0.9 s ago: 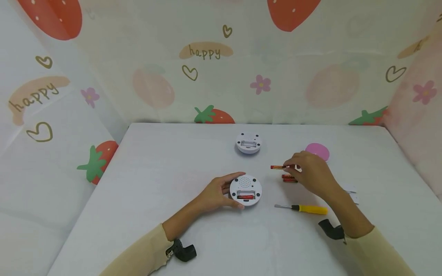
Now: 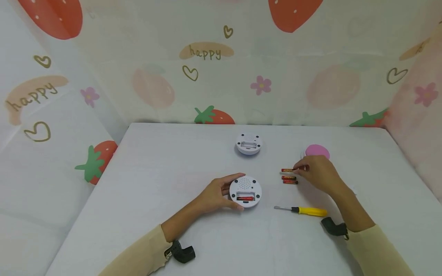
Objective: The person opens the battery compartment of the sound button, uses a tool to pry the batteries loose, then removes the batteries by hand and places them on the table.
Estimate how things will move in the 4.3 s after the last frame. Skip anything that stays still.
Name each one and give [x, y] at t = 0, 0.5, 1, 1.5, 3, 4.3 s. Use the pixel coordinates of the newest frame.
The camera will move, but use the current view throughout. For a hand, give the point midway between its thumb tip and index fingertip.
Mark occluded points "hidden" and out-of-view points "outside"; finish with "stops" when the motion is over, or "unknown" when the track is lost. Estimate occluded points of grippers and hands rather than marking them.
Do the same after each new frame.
right hand: [287, 169] [285, 171] [286, 172] [287, 170] [249, 193] [245, 195]

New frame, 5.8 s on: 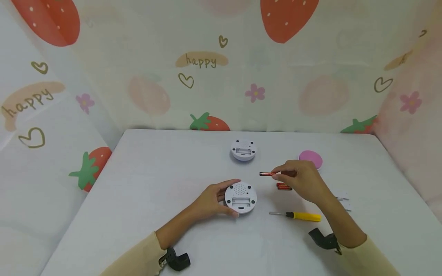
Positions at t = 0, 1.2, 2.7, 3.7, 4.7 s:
white round sound button: [241, 197] [241, 197] [240, 197] [213, 155] [207, 149]
red and black battery: [268, 174] [284, 176] [281, 180] stops
left hand: [236, 193] [235, 192] [235, 192] [210, 154] [203, 147]
right hand: [266, 174] [282, 174] [247, 200] [219, 159] [209, 152]

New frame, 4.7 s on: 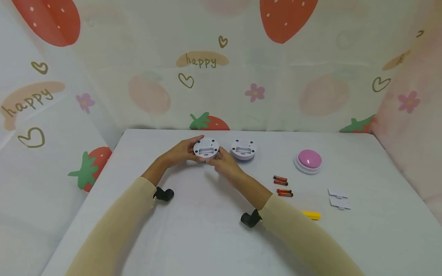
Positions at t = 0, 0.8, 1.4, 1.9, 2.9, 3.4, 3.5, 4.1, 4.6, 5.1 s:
pink-topped sound button: [309, 161] [309, 161] [309, 161] [309, 161] [308, 159] [296, 164] [293, 169] [269, 191] [257, 195] [251, 192]
white battery cover: hidden hidden hidden hidden hidden hidden hidden hidden [250, 199] [242, 194]
left hand: [203, 147] [220, 139] [276, 156] [289, 158] [290, 158] [277, 163] [274, 167] [253, 179] [245, 184] [240, 180]
right hand: [209, 152] [238, 156] [290, 152] [309, 154] [299, 159] [288, 163] [285, 167] [265, 187] [255, 190] [249, 185]

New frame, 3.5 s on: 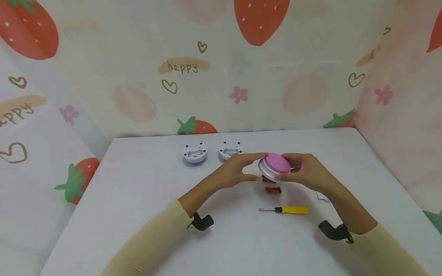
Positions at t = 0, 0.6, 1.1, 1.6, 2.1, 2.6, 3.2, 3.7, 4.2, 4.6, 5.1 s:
pink-topped sound button: [275, 166] [252, 189] [240, 194] [235, 191] [236, 189] [234, 190] [239, 191] [233, 193] stops
left hand: [259, 165] [239, 179] [232, 184] [228, 181] [226, 184] [229, 187] [234, 187] [230, 191] stops
right hand: [270, 165] [252, 186] [242, 189] [237, 185] [237, 179] [235, 182] [238, 184] [236, 187] [235, 188] [237, 186] [239, 182]

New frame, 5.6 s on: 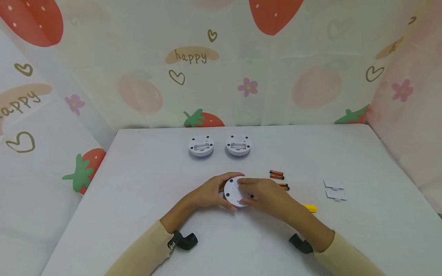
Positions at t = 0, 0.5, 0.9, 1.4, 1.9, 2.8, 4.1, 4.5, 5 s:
white battery cover: [238, 199] [238, 198] [237, 198] [236, 196] [235, 196] [235, 194] [308, 174] [311, 180] [307, 181]
right hand: [235, 191] [237, 197] [239, 197] [237, 197] [239, 196] [241, 194] [300, 174] [306, 180] [305, 183]

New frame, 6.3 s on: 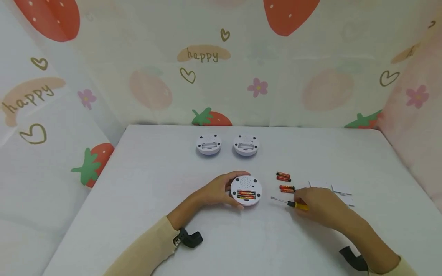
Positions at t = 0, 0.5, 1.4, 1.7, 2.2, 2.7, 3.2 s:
yellow-handled screwdriver: [296, 205] [284, 184] [278, 186] stops
right hand: [286, 203] [274, 183] [268, 187] [268, 188] [266, 186] [269, 185] [270, 184]

